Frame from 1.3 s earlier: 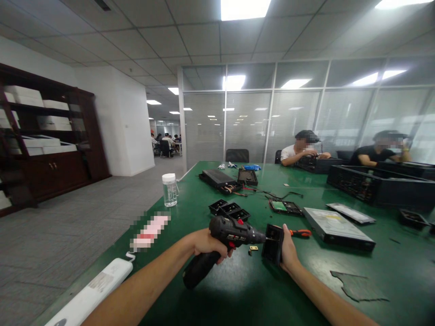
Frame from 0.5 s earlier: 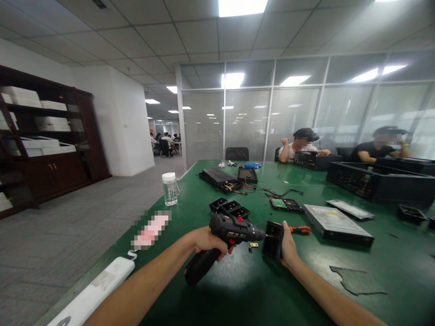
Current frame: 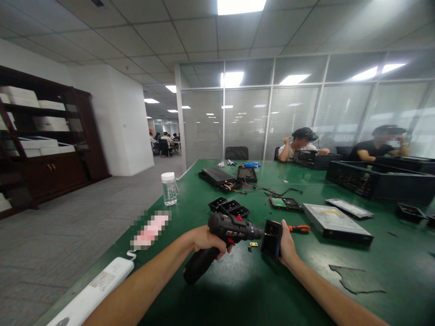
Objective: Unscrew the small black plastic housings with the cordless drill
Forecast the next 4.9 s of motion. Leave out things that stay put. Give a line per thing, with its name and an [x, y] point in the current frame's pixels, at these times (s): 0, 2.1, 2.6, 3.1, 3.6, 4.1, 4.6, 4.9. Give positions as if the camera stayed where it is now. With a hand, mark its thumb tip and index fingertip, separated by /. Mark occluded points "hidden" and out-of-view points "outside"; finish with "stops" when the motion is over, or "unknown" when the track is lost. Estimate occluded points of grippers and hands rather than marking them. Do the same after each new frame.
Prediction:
left hand: [225, 255]/[232, 251] [222, 248]/[231, 245] stops

